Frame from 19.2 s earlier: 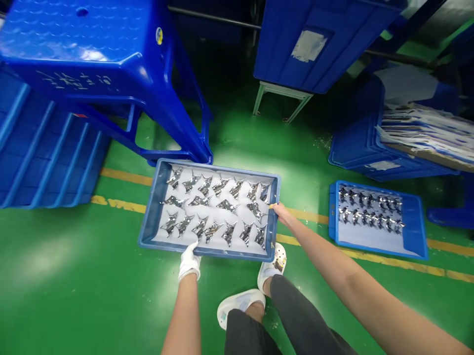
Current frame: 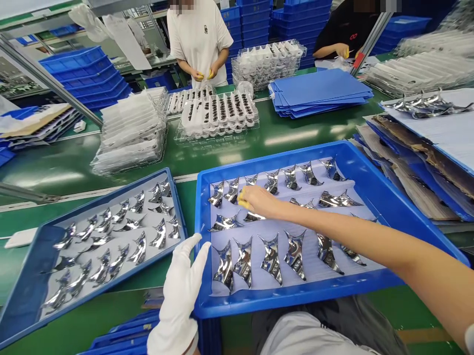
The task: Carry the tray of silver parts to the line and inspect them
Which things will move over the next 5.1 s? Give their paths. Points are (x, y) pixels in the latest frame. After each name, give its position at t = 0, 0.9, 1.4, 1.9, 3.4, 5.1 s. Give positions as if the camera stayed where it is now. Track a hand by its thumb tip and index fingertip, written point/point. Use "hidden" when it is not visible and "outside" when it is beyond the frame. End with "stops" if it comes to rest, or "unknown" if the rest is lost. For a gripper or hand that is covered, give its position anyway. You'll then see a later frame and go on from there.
gray-blue tray of silver parts: (100, 248) (100, 248) (104, 253) hidden (201, 245) (201, 245)
curved pointed silver part: (217, 194) (237, 217) (351, 256) (362, 266) (329, 256) (308, 250)
left hand: (207, 248)/(197, 237) (214, 233)/(221, 219) (187, 230)/(182, 230) unknown
right hand: (240, 202)/(243, 206) (238, 202)/(238, 204) (345, 226)/(343, 224) (348, 241)/(346, 241) (348, 261)/(338, 264) (315, 233)/(311, 240)

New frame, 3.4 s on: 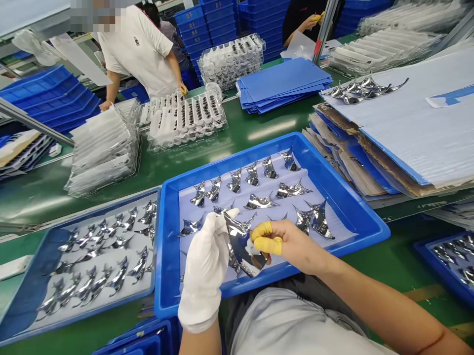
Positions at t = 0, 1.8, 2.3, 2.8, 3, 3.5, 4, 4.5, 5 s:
curved pointed silver part: (243, 245) (231, 241) (230, 237) (230, 234) (229, 223) (228, 243) (229, 248) (235, 244) (222, 230)
left hand: (222, 229)/(223, 219) (224, 217)/(223, 214) unknown
right hand: (250, 246)/(253, 250) (236, 226)/(243, 231) (235, 225)/(242, 233) (234, 225)/(240, 231) (237, 226)/(242, 231) (232, 238)/(240, 242) (230, 250)/(239, 250) (241, 243)/(242, 242) (240, 240)/(239, 247)

